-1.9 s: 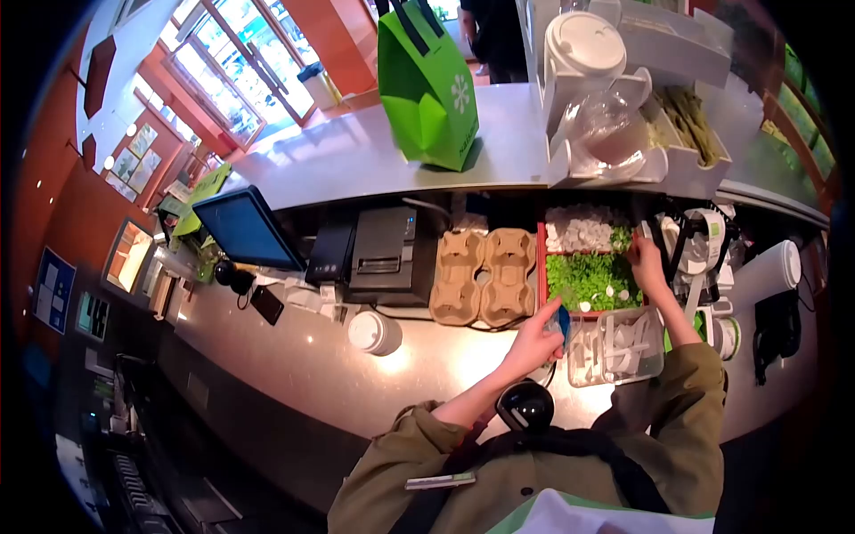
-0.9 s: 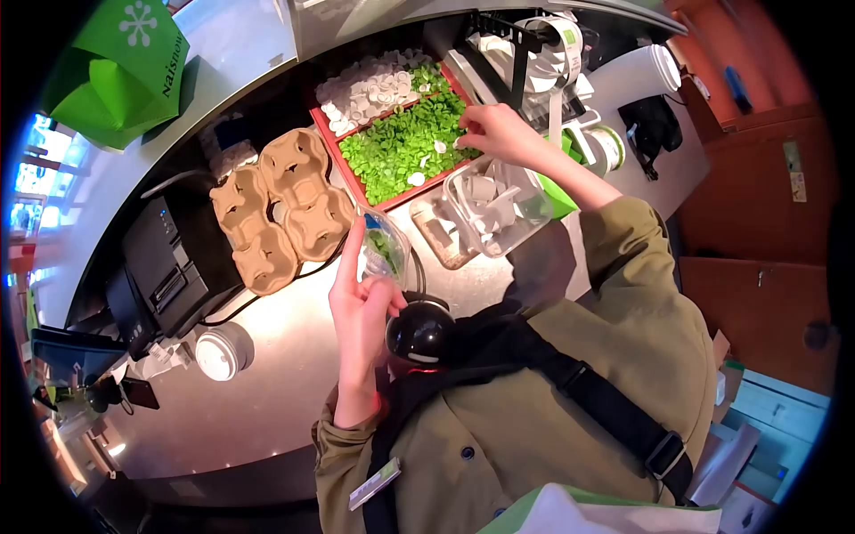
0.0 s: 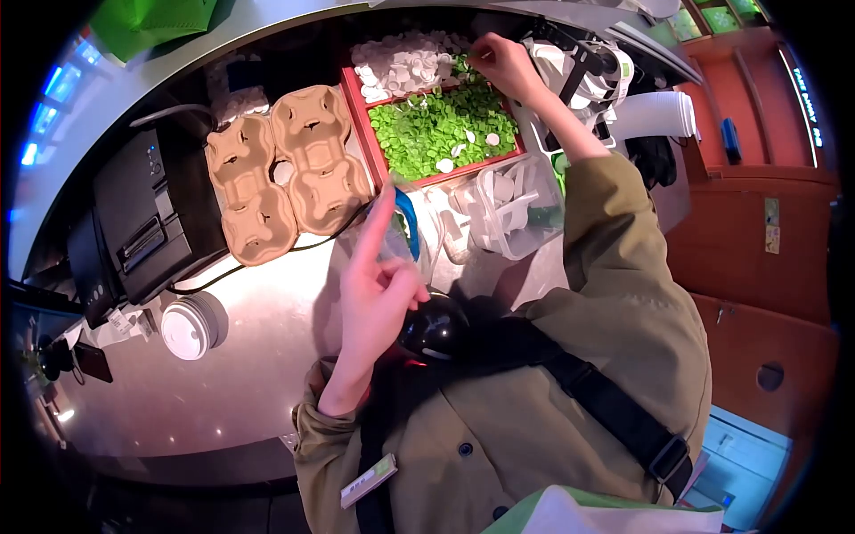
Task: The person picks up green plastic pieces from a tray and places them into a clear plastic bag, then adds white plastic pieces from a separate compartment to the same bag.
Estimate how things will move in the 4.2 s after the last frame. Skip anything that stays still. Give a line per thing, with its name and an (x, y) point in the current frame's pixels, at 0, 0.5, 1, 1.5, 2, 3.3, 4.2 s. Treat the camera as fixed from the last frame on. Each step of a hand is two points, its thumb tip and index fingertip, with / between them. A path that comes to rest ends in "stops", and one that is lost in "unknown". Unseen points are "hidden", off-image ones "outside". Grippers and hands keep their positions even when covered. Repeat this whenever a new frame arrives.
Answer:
clear plastic bag with blue strip: (399, 230) (431, 223) (428, 218) (408, 230) (400, 223) (398, 224) (407, 221)
left hand: (405, 277)/(386, 199) (427, 267)/(414, 191) (436, 252)/(415, 182) (404, 278)/(388, 200) (398, 269)/(379, 195) (394, 268)/(372, 203) (402, 270)/(381, 198)
right hand: (470, 59)/(474, 50) (462, 165)/(454, 153) (476, 188)/(469, 180) (484, 140)/(492, 133) (484, 92)/(481, 85) (495, 87)/(482, 85) (465, 104)/(470, 100)

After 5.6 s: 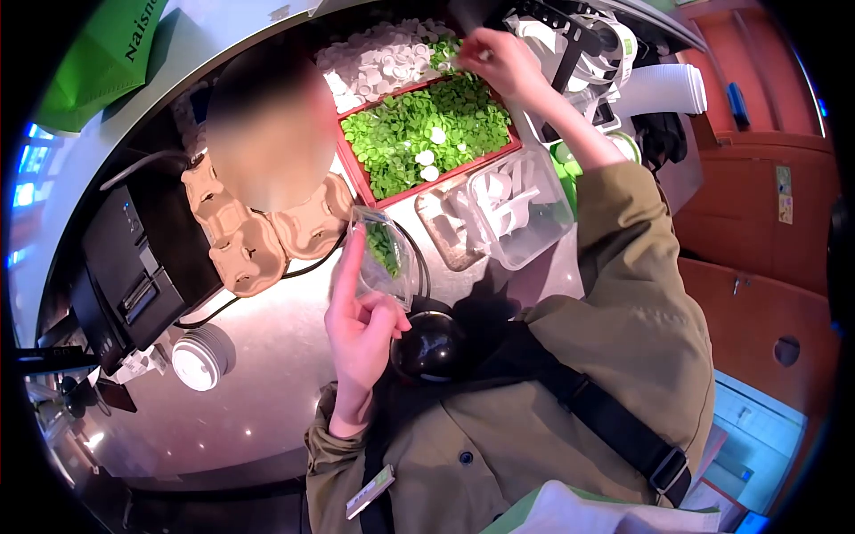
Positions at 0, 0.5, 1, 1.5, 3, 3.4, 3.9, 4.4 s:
clear plastic bag with blue strip: (383, 255) (376, 257) (373, 260) (377, 259) (379, 258) (360, 259) (349, 259) (346, 260)
left hand: (384, 306)/(359, 237) (377, 306)/(347, 238) (371, 312)/(345, 242) (375, 312)/(349, 241) (377, 310)/(351, 235) (376, 309)/(349, 235) (363, 311)/(336, 230) (361, 312)/(337, 231)
right hand: (457, 59)/(466, 54) (448, 90)/(441, 82) (456, 76)/(453, 82) (469, 68)/(465, 68) (489, 146)/(492, 140) (418, 26)/(429, 35) outside (322, 17)/outside

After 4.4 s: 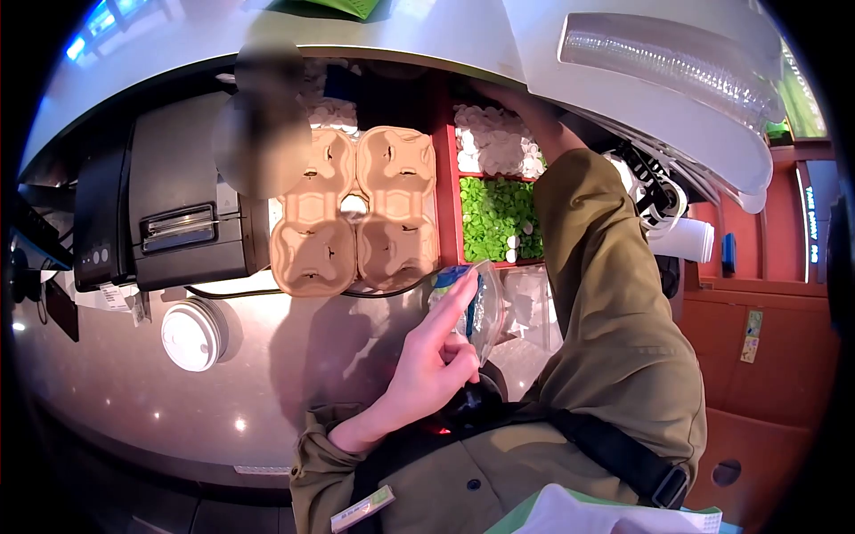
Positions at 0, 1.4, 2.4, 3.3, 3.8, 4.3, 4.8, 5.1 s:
clear plastic bag with blue strip: (472, 304) (479, 303) (501, 301) (509, 299) (513, 301) (517, 301) (524, 304) (522, 309)
bunch of small green plastic pieces: hidden hidden (560, 193) (571, 195) (577, 197) (564, 248) (542, 316) hidden
left hand: (467, 354)/(474, 277) (462, 347)/(466, 275) (485, 344)/(485, 271) (498, 335)/(504, 265) (501, 336)/(507, 267) (509, 335)/(509, 273) (521, 344)/(528, 278) (513, 343)/(518, 278)
right hand: (477, 77)/(479, 54) (538, 196)/(540, 192) (563, 181)/(562, 182) (550, 219)/(550, 206) (583, 194)/(580, 202) (550, 214)/(550, 205) (540, 309)/(526, 317) (556, 307)/(542, 289)

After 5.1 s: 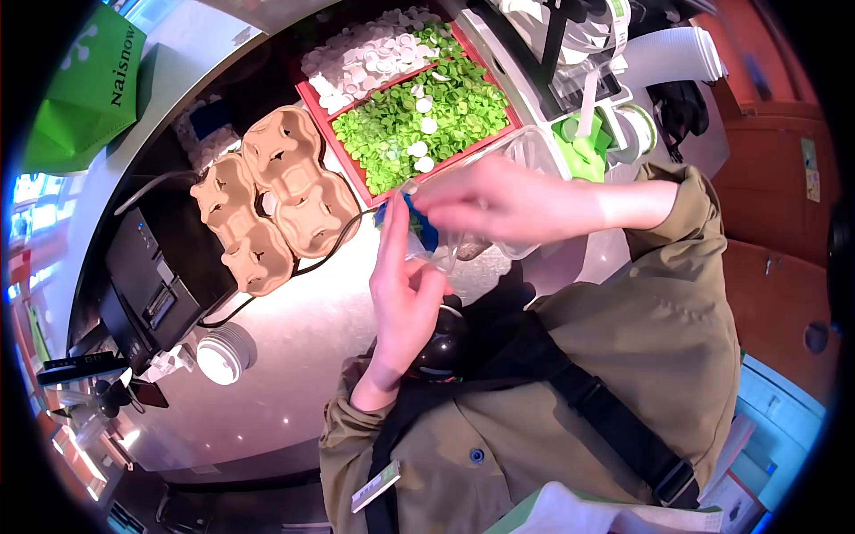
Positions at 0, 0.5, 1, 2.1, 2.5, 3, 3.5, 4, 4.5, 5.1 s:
left hand: (426, 273)/(398, 200) (419, 275)/(396, 197) (415, 278)/(391, 200) (424, 274)/(400, 194) (421, 269)/(402, 191) (442, 269)/(431, 197) (417, 274)/(396, 196) (422, 271)/(401, 195) (427, 270)/(409, 191) (427, 267)/(413, 192)
right hand: (448, 217)/(433, 200) (463, 99)/(459, 87) (475, 50)/(462, 49) (471, 91)/(470, 79) (476, 74)/(469, 77) (441, 221)/(428, 230) (397, 111)/(410, 98) (453, 63)/(467, 64) (486, 53)/(476, 58) (482, 91)/(484, 82)

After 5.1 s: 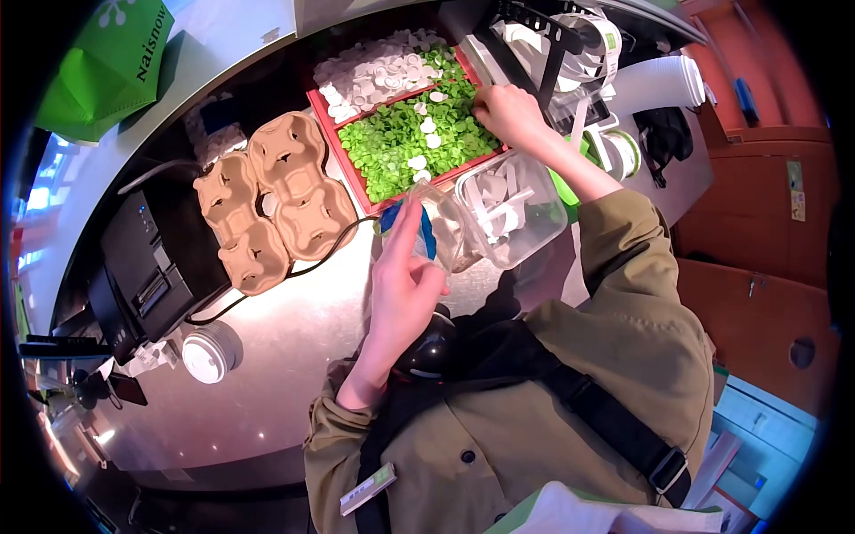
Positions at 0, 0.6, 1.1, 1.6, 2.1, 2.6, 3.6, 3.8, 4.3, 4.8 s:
left hand: (424, 269)/(414, 198) (421, 271)/(411, 202) (428, 270)/(419, 201) (426, 275)/(410, 205) (419, 273)/(397, 200) (412, 278)/(391, 202) (427, 274)/(406, 200) (420, 276)/(398, 206) stops
right hand: (480, 112)/(482, 104) (493, 103)/(497, 101) (471, 180)/(474, 201) (469, 233)/(421, 211) (462, 134)/(466, 127) (489, 123)/(490, 121) (427, 228)/(422, 213) (450, 186)/(428, 180) (467, 148)/(466, 134) (474, 138)/(476, 139)

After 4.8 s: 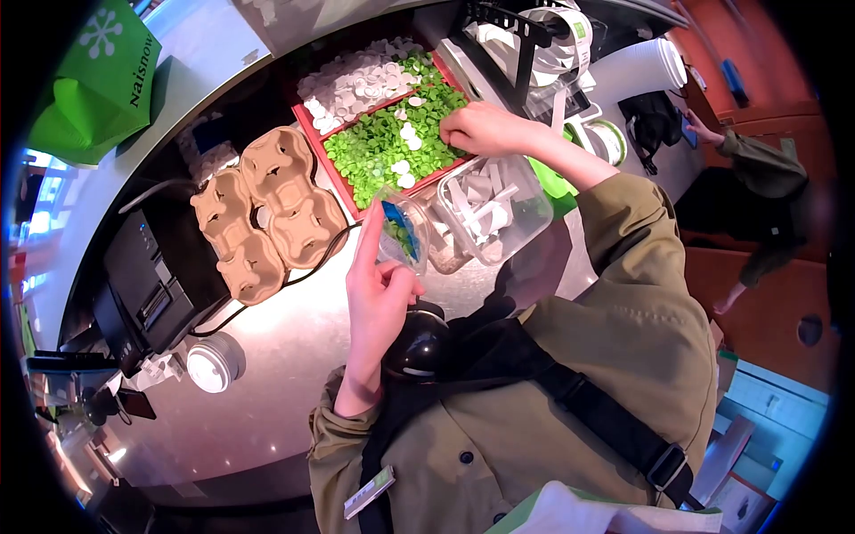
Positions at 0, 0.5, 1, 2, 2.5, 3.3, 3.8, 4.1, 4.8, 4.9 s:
clear plastic bag with blue strip: (401, 232) (414, 242) (407, 229) (378, 244) (373, 246) (371, 248) (363, 248) (373, 244) (382, 239) (386, 238)
left hand: (400, 275)/(378, 205) (405, 268)/(380, 202) (414, 267)/(389, 201) (374, 287)/(352, 216) (366, 294)/(342, 225) (361, 290)/(338, 224) (356, 295)/(330, 227) (369, 291)/(348, 219) (390, 274)/(369, 205) (393, 272)/(374, 205)
right hand: (454, 138)/(456, 139) (450, 137)/(457, 135) (456, 101)/(453, 110) (439, 129)/(429, 117) (418, 164)/(399, 141) (462, 105)/(440, 97) (430, 110)/(423, 104) (413, 116)/(404, 109) (439, 97)/(443, 98) (448, 93)/(447, 96)

